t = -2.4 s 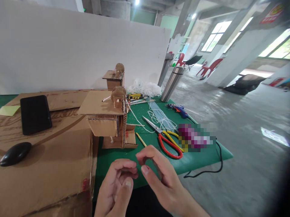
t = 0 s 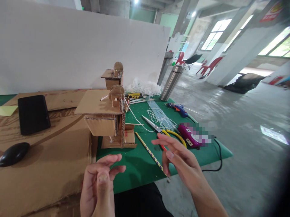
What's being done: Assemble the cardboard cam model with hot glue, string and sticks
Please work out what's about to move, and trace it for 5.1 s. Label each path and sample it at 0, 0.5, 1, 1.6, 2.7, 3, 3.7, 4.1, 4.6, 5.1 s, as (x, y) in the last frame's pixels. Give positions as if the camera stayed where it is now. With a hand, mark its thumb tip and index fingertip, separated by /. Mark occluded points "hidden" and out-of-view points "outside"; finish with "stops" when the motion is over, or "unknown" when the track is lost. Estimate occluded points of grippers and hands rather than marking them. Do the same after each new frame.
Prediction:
left hand: (101, 171)/(109, 172) (94, 167)/(102, 178) (115, 167)/(119, 171) (133, 173)/(126, 172) (128, 167)/(123, 158) (131, 172)/(131, 162) (113, 168)/(117, 161) (110, 167)/(115, 161) (122, 170)/(127, 166) (128, 170)/(133, 169)
right hand: (168, 150)/(159, 137) (193, 148)/(188, 129) (191, 152)/(173, 127) (174, 151)/(161, 135) (143, 167)/(138, 167) (135, 171)/(131, 159) (137, 168)/(141, 169) (151, 151)/(148, 168) (157, 161)/(152, 156) (154, 150)/(147, 152)

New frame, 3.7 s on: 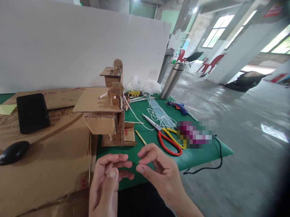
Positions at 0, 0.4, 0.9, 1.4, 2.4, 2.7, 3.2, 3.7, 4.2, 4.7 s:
left hand: (112, 166)/(116, 159) (110, 165)/(114, 159) (121, 168)/(126, 164) (127, 168)/(133, 167) (138, 163)/(130, 152) (136, 163)/(128, 153) (137, 164)/(128, 156) (135, 166)/(131, 160) (127, 169)/(125, 168) (123, 170)/(122, 181)
right hand: (136, 166)/(141, 167) (151, 149)/(148, 166) (156, 159)/(152, 155) (154, 148)/(146, 150) (173, 147)/(147, 142) (180, 146)/(149, 138) (196, 135)/(166, 127) (191, 132)/(166, 130) (183, 131)/(166, 134) (198, 138)/(198, 153)

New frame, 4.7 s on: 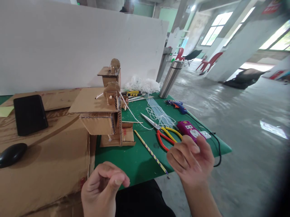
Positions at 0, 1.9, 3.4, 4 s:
right hand: (195, 136)/(196, 152) (133, 178)/(126, 176) (138, 167)/(130, 168) (156, 169)/(151, 174)

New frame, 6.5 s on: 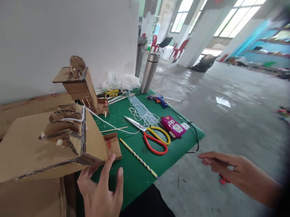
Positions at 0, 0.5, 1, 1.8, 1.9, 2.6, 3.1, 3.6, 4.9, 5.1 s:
cardboard cam model: (68, 145) (70, 141) (68, 142) (76, 145) (76, 146) (84, 148) (89, 148) (87, 150) (88, 147) (88, 148)
blue hot glue gun: (158, 99) (158, 99) (158, 99) (156, 99) (156, 99) (180, 112) (166, 177) (143, 188) (140, 184) (140, 184)
left hand: (118, 169)/(112, 155) (109, 172)/(101, 169) (107, 170)/(94, 170) (114, 168)/(97, 160) (113, 168)/(98, 159) (111, 172)/(108, 162) (110, 173)/(111, 166) (102, 176)/(110, 172) (105, 175)/(111, 167) (105, 175)/(111, 165)
right hand: (216, 144)/(210, 156) (216, 171)/(217, 190) (194, 173)/(210, 174) (156, 103)/(158, 101) (155, 103)/(158, 101) (167, 127)/(175, 128) (156, 184)/(156, 182) (140, 185)/(143, 185) (140, 180)/(142, 180) (141, 180)/(142, 179)

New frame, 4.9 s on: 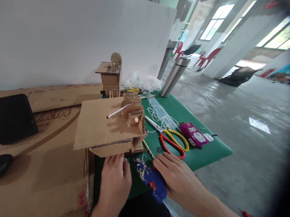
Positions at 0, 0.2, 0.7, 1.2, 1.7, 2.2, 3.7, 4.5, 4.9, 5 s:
blue hot glue gun: (151, 179) (151, 179) (152, 180) (152, 180) (153, 181) (154, 181) (156, 182) stops
right hand: (153, 175)/(156, 174) (153, 175)/(156, 174) (157, 176)/(158, 176) (157, 175)/(158, 176) (155, 175)/(158, 176) (154, 173)/(159, 177) (156, 173)/(162, 178) (156, 173)/(163, 180) (157, 172)/(164, 180) (158, 171)/(164, 180)

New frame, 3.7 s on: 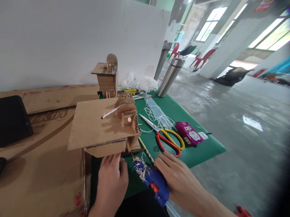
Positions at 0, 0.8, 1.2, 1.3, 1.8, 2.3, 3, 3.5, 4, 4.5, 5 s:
cardboard cam model: (110, 128) (110, 127) (110, 127) (110, 127) (108, 128) (105, 128) (103, 129) (97, 130) (87, 131) (87, 131) (92, 129)
blue hot glue gun: (152, 180) (153, 181) (153, 181) (153, 181) (158, 175) (167, 141) (157, 135) (153, 140) (157, 147) (165, 143) (174, 133)
left hand: (120, 157)/(125, 151) (120, 158)/(125, 151) (120, 157)/(125, 151) (119, 158)/(126, 150) (120, 158)/(126, 153) (120, 157)/(125, 155) (120, 156)/(125, 154) (118, 163)/(119, 153) (130, 169)/(106, 150) (136, 162)/(111, 146) (134, 162)/(116, 149)
right hand: (152, 171)/(158, 177) (152, 171)/(159, 178) (153, 170)/(160, 178) (154, 169)/(160, 178) (158, 166)/(160, 171) (162, 151)/(167, 152) (154, 142)/(163, 144) (153, 147)/(162, 148) (155, 152)/(159, 155) (162, 148)/(165, 152) (169, 138)/(175, 143)

